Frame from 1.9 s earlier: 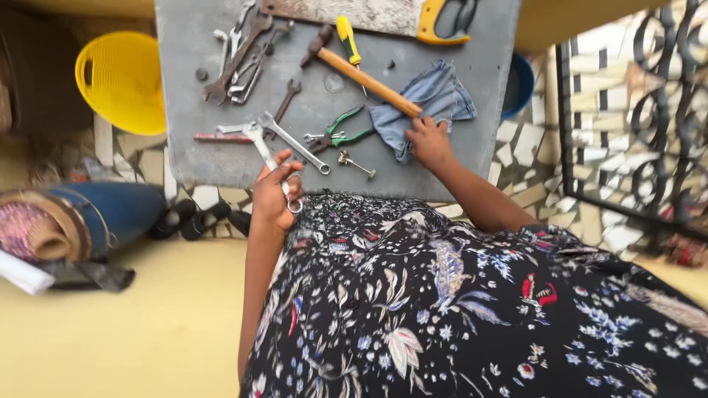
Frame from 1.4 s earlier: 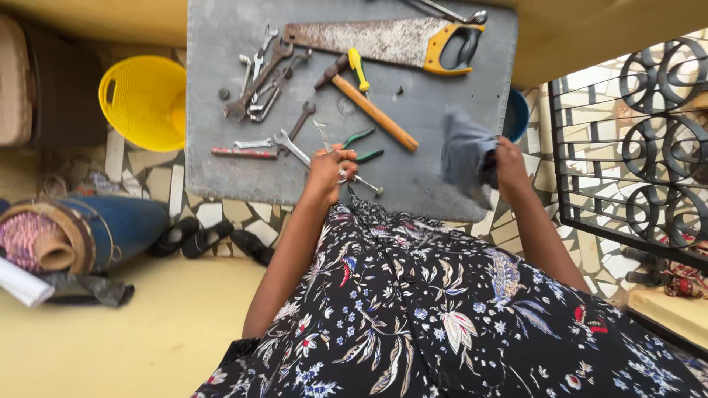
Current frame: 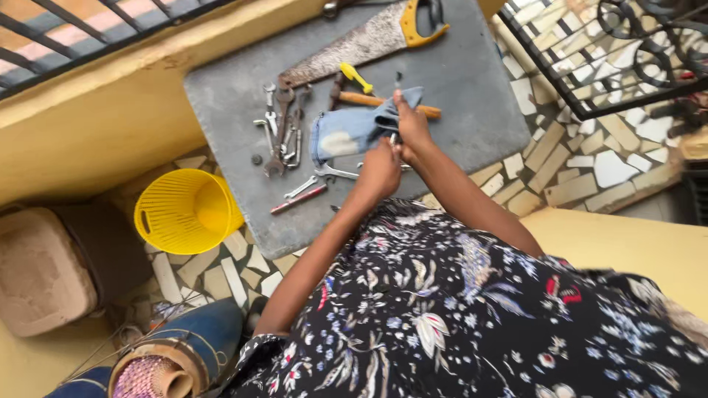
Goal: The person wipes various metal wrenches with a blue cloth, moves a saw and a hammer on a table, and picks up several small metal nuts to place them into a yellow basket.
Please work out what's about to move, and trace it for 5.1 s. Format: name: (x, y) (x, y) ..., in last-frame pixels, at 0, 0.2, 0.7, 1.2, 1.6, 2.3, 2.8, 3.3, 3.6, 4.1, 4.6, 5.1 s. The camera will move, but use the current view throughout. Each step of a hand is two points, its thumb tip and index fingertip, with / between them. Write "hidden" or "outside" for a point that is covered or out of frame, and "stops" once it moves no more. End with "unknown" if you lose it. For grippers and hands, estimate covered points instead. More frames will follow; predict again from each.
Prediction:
blue cloth: (360, 127) (381, 125) (380, 82) (388, 128) (383, 52) (378, 140) (369, 128) (408, 81) (392, 114) (385, 81) (422, 54) (381, 139)
silver combination wrench: (394, 138) (400, 149) (383, 143) (352, 153) (346, 117) (336, 156) (361, 148) (354, 141) (363, 150) (365, 143) (310, 106) (349, 162)
left hand: (397, 147)/(392, 150) (394, 170)/(395, 177) (384, 149)/(380, 164) (348, 168)/(341, 187) (350, 149)/(355, 165) (332, 176)/(330, 189) (363, 156)/(365, 172) (344, 173)/(342, 189) (348, 183)/(346, 196) (360, 173)/(368, 189) (317, 143)/(329, 155) (339, 182)/(335, 196)
right hand: (398, 96)/(391, 113) (419, 89)/(415, 103) (397, 95)/(391, 76) (381, 110)/(386, 111) (381, 18)/(395, 36) (368, 128)/(365, 128) (373, 89)/(370, 103) (418, 76)/(414, 87) (410, 116)/(398, 100) (382, 114)/(390, 100) (450, 56)/(451, 55) (379, 131)/(391, 127)

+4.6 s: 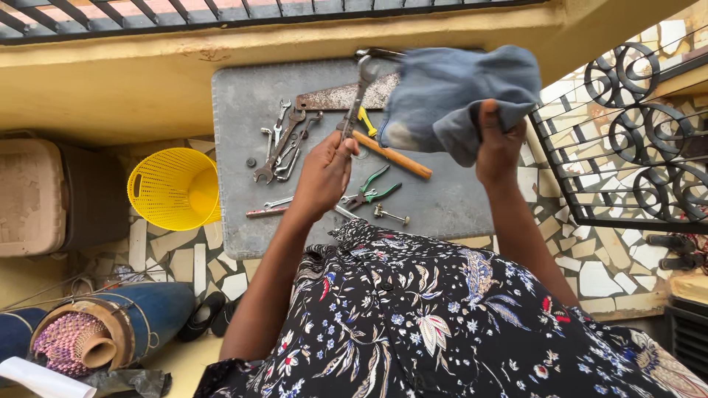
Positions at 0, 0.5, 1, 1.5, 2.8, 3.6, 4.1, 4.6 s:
blue cloth: (459, 99) (404, 159) (427, 97) (372, 118) (418, 171) (445, 72) (385, 178) (396, 106)
silver combination wrench: (355, 108) (374, 165) (405, 136) (410, 128) (389, 166) (361, 135) (364, 154) (396, 128)
left hand: (350, 141)/(356, 155) (360, 178)/(351, 191) (398, 163)/(402, 174) (413, 142)/(416, 158) (402, 178)/(392, 131) (353, 166)/(358, 155) (341, 162)/(347, 153) (392, 155)/(389, 142)
right hand: (485, 104)/(484, 105) (406, 148)/(416, 150) (453, 64)/(448, 86) (430, 91)/(418, 104) (416, 175)/(417, 157) (459, 46)/(462, 62) (409, 156)/(408, 156) (429, 98)/(421, 108)

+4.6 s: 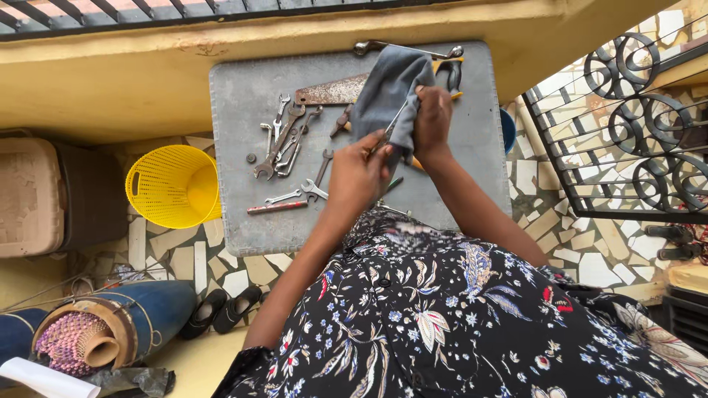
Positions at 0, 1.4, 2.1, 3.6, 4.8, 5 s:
blue cloth: (392, 99) (370, 106) (476, 57) (425, 141) (415, 130) (415, 116)
silver combination wrench: (393, 122) hidden (387, 88) (379, 163) (386, 149) (393, 142)
left hand: (388, 149)/(386, 136) (371, 142)/(379, 158) (369, 137)/(380, 158) (357, 186)/(351, 202) (379, 162)/(376, 181) (382, 161)/(380, 172)
right hand: (425, 91)/(417, 102) (364, 88)/(374, 87) (519, 19)/(497, 13) (423, 137)/(422, 139) (424, 116)/(418, 113) (429, 102)/(426, 100)

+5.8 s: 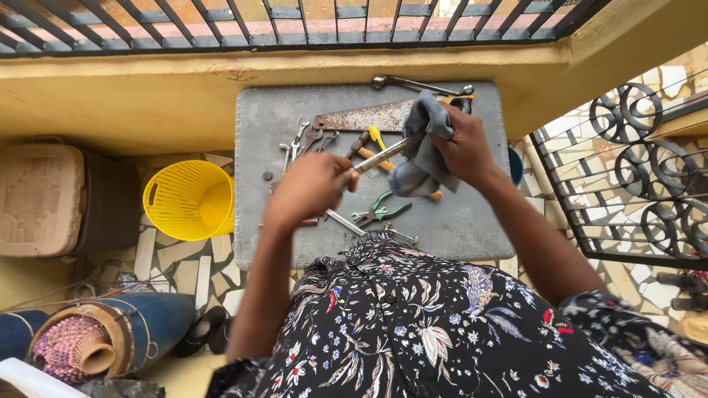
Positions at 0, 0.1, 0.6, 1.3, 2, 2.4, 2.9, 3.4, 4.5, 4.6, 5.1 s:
blue cloth: (426, 144) (420, 142) (456, 115) (431, 110) (423, 168) (434, 170) (440, 126) (396, 165) (261, 221) (240, 220) (214, 208)
silver combination wrench: (382, 156) (387, 158) (381, 114) (416, 138) (405, 114) (405, 178) (375, 161) (376, 185) (200, 260) (193, 259) (155, 228)
left hand: (355, 172)/(348, 189) (365, 180)/(360, 194) (360, 162)/(367, 178) (394, 164)/(394, 172) (424, 171)/(424, 162) (408, 185)/(396, 182) (368, 182)/(369, 179) (369, 200)/(366, 195) (208, 259)/(210, 256) (200, 259)/(206, 253) (156, 227)/(160, 224)
right hand: (436, 134)/(430, 115) (435, 125)/(433, 120) (486, 97)/(488, 87) (466, 84)/(454, 82) (407, 175)/(407, 166) (429, 176)/(430, 165) (450, 109)/(453, 124) (392, 148)/(400, 158) (245, 208)/(262, 208) (224, 210)/(242, 209) (198, 204)/(219, 199)

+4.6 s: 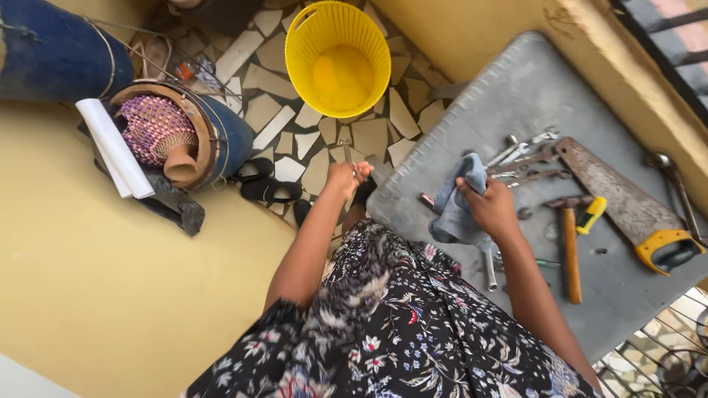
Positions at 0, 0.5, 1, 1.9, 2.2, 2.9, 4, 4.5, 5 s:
blue cloth: (460, 201) (436, 158) (464, 151) (651, 393) (641, 388) (658, 373) outside outside (692, 294)
silver combination wrench: (348, 160) (325, 90) (341, 72) stops
long silver combination wrench: (489, 265) (489, 265) (489, 265) (489, 265) (489, 265) (563, 236) outside outside outside
left hand: (354, 165)/(363, 165) (328, 92)/(330, 89) (314, 107)/(314, 106) (484, 212)/(493, 212) (487, 254)/(481, 259) (541, 254)/(549, 241) (664, 351)/(632, 356) outside/(689, 396) (694, 339)/(659, 326)
right hand: (459, 182)/(468, 191) (427, 143)/(443, 151) (459, 134)/(474, 140) (670, 381)/(662, 390) (654, 380)/(648, 388) (678, 367)/(668, 373) outside outside outside/(697, 296)

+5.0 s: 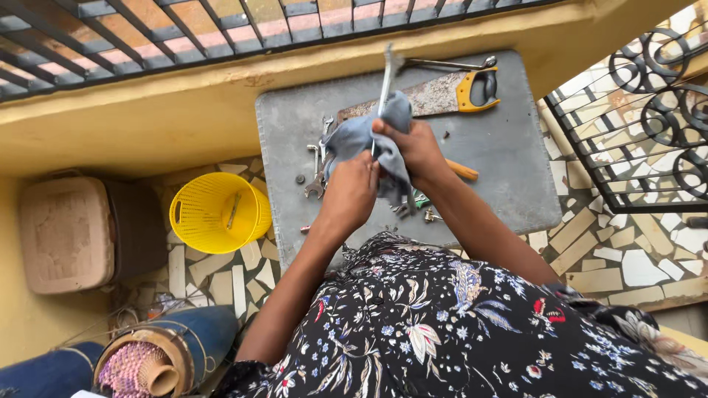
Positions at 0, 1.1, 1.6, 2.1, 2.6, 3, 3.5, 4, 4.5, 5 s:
blue cloth: (371, 138) (443, 125) (460, 120) (416, 178) (423, 130) (445, 130) (388, 126) (438, 127) (433, 109) (391, 120)
long silver combination wrench: (382, 111) (381, 165) (378, 181) (356, 191) (403, 165) (366, 132) (395, 158) (382, 157) (409, 148) (414, 109)
left hand: (380, 160)/(373, 171) (343, 192)/(346, 215) (349, 222)/(345, 236) (317, 216)/(298, 233) (390, 203)/(382, 221) (348, 190)/(350, 207) (397, 185)/(385, 196) (359, 196)/(347, 206) (403, 182)/(389, 202) (404, 167)/(401, 183)
right hand: (378, 126)/(381, 135) (427, 128)/(436, 123) (490, 96)/(495, 89) (424, 168)/(420, 163) (438, 102)/(435, 102) (477, 93)/(450, 97) (413, 90)/(406, 101) (425, 113)/(432, 110) (442, 76)/(445, 81) (448, 74)/(432, 78)

